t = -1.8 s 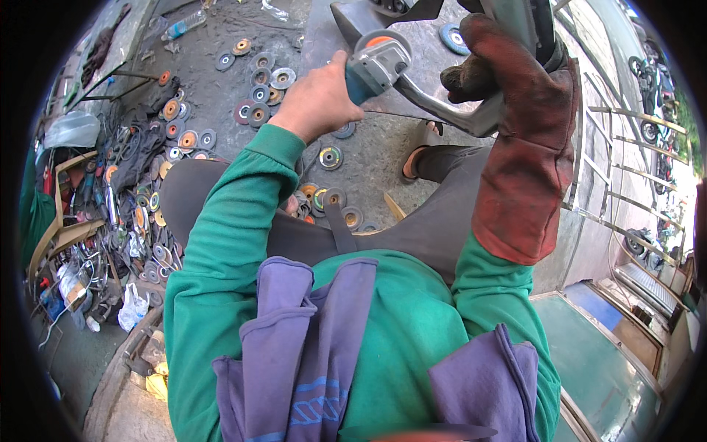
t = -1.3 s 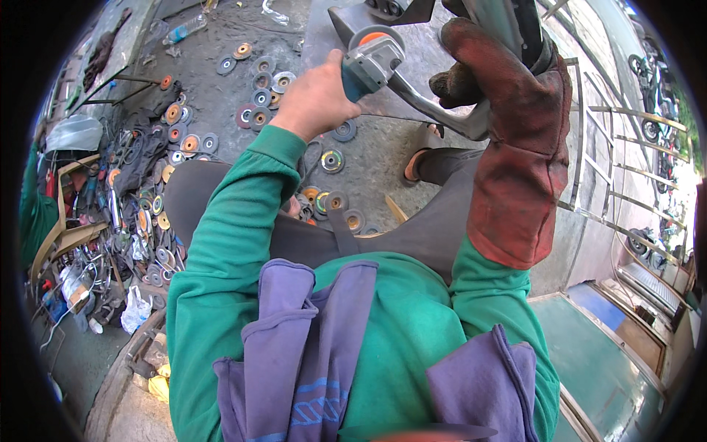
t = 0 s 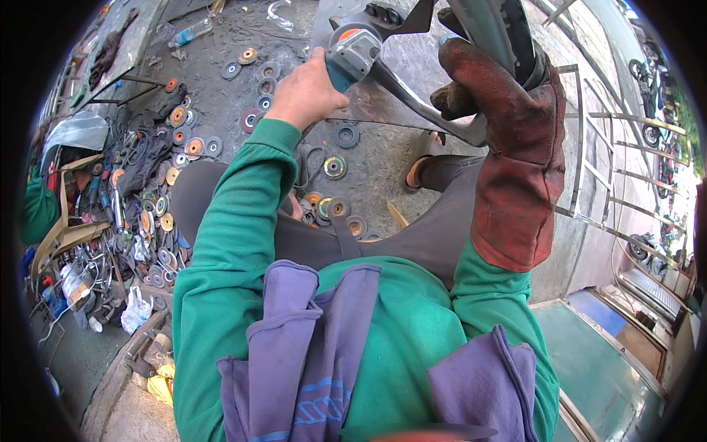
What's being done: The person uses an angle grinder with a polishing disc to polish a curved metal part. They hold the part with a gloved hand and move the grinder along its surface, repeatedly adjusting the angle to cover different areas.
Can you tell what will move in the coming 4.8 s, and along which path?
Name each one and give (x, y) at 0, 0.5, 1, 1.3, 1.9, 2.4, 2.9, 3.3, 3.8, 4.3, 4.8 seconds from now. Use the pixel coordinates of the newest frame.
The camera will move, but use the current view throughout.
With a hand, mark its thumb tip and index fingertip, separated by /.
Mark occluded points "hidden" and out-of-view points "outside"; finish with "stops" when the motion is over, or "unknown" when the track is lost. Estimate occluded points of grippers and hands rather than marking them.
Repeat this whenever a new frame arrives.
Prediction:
teal and grey angle grinder: (347, 63) (358, 70) (343, 62) (344, 62) (368, 86) (357, 69) (351, 66) (367, 76) (379, 88) (371, 82) (393, 93)
curved metal grab rail: (475, 131) (475, 128) (477, 128) (477, 128) (479, 128) (481, 127) (489, 129) (485, 129) (489, 129) (503, 120) (512, 113)
left hand: (343, 102)/(318, 57) (342, 104)/(325, 63) (337, 98)/(313, 61) (339, 100)/(317, 63) (350, 120)/(337, 75) (347, 108)/(330, 70) (344, 105)/(325, 68) (351, 113)/(338, 72) (361, 127)/(350, 88) (360, 116)/(347, 73) (377, 122)/(367, 82)

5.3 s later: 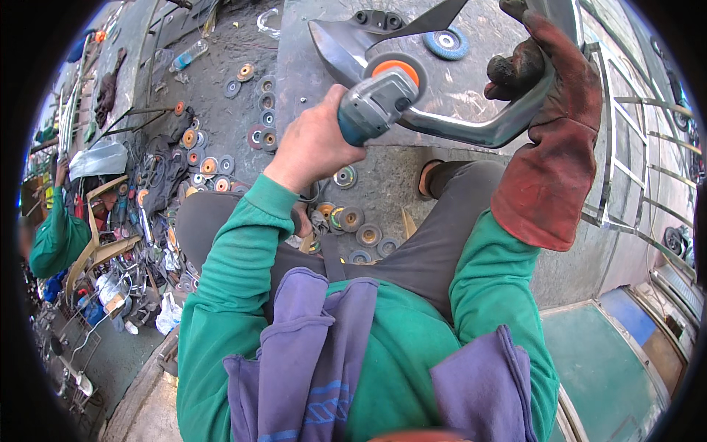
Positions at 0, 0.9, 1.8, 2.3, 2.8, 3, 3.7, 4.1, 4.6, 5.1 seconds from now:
teal and grey angle grinder: (369, 108) (363, 119) (376, 114) (371, 110) (360, 85) (336, 70) (363, 97) (360, 96) (319, 71) (333, 76)
curved metal grab rail: (503, 130) (487, 136) (500, 137) (498, 136) (491, 108) (488, 110) (503, 108) (505, 110) (498, 110) (499, 110)
left hand: (358, 150)/(342, 101) (353, 159)/(336, 109) (361, 150)/(347, 103) (357, 147)/(342, 100) (359, 127)/(342, 86) (342, 110)/(321, 75) (354, 138)/(336, 90) (355, 139)/(335, 94) (330, 109)/(301, 75) (331, 115)/(299, 72)
right hand: (545, 17)/(519, 18) (507, 11)/(488, 7) (547, 37)/(522, 28) (542, 30)/(519, 25) outside outside outside outside outside outside

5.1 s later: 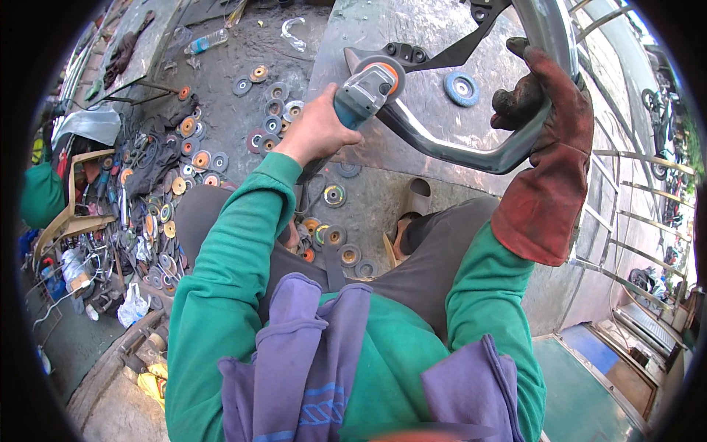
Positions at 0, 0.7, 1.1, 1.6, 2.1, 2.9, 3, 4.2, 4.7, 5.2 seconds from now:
teal and grey angle grinder: (360, 98) (371, 104) (362, 107) (374, 131) (380, 134) (382, 135) (382, 136) (360, 110) (345, 97) (364, 119)
left hand: (352, 134)/(329, 87) (364, 147)/(340, 101) (364, 149)/(343, 110) (368, 168)/(349, 123) (373, 170)/(356, 128) (369, 169)/(352, 126) (371, 172)/(355, 129) (363, 151)/(339, 111) (349, 134)/(326, 96) (359, 156)/(342, 113)

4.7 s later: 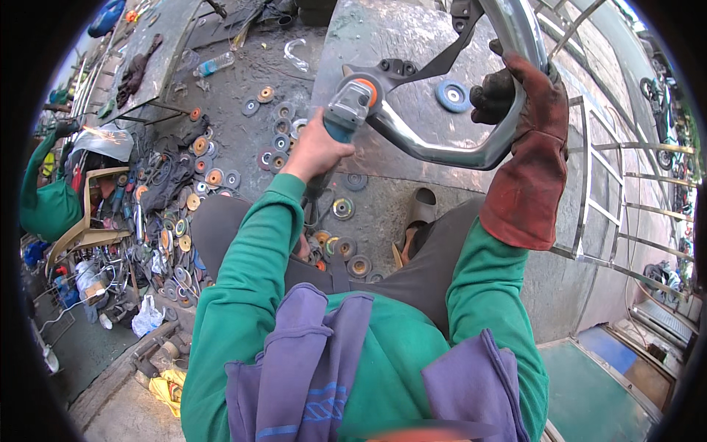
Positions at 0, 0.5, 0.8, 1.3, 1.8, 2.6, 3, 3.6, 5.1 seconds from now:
teal and grey angle grinder: (345, 113) (363, 132) (347, 112) (356, 118) (351, 119) (378, 145) (374, 139) (379, 145) (381, 148)
left hand: (350, 147)/(328, 113) (360, 167)/(342, 127) (351, 149)/(327, 113) (358, 155)/(333, 120) (360, 157)/(331, 120) (373, 179)/(354, 137) (370, 174)/(351, 137) (372, 179)/(354, 142) (373, 182)/(358, 141)
right hand: (509, 53)/(493, 50) (514, 57)/(498, 51) (509, 58)/(495, 50) (507, 65)/(491, 52) (510, 67)/(497, 56) (514, 66)/(499, 57) (512, 66)/(499, 55) (515, 68)/(499, 57) (518, 69)/(504, 58)

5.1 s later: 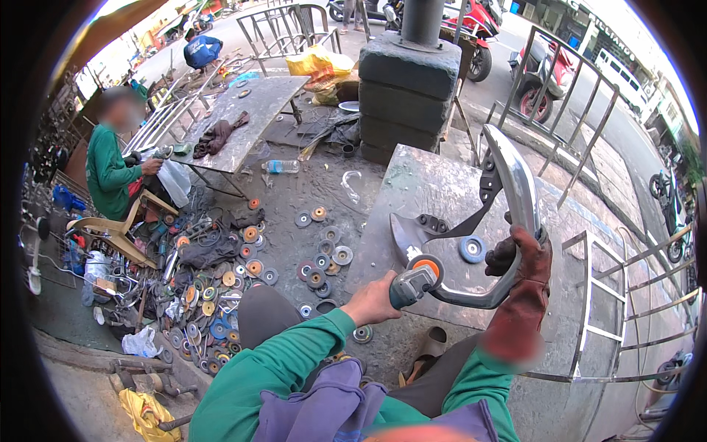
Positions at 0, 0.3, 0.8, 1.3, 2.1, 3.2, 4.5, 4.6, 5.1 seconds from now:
teal and grey angle grinder: (409, 286) (394, 260) (386, 254) (391, 257) (411, 288) (406, 281) (410, 289) (414, 300) (411, 287)
left hand: (397, 313)/(391, 278) (396, 293)/(381, 262) (388, 286)/(374, 257) (388, 287)/(375, 255) (396, 313)/(392, 279) (396, 306)/(393, 271) (397, 317)/(394, 284) (398, 322)/(396, 289) (396, 312)/(394, 277)
right hand: (518, 227)/(511, 218) (518, 226)/(512, 217) (520, 225)/(510, 226) (516, 223)/(508, 218) (523, 220)/(512, 222) (511, 217)/(505, 211) (531, 224)/(522, 224) (533, 227)/(525, 226) (538, 233)/(526, 229)

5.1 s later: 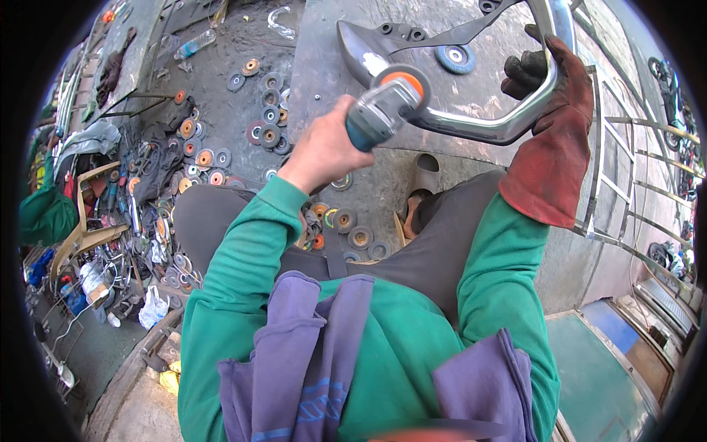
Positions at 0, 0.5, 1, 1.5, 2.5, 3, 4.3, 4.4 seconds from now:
teal and grey angle grinder: (378, 115) (350, 93) (355, 100) (370, 107) (355, 90) (347, 82) (360, 105) (367, 112)
left hand: (364, 153)/(351, 107) (354, 132)/(331, 89) (355, 141)/(333, 101) (365, 146)/(347, 105) (362, 133)/(340, 90) (352, 125)/(328, 87) (354, 137)/(330, 96) (361, 149)/(341, 108)
right hand: (564, 44)/(541, 35) (559, 33)/(540, 37) (553, 34)/(535, 36) (556, 33)/(538, 35) (560, 45)/(538, 40) (555, 45)/(534, 45) (549, 52)/(527, 49) (549, 52)/(527, 49)

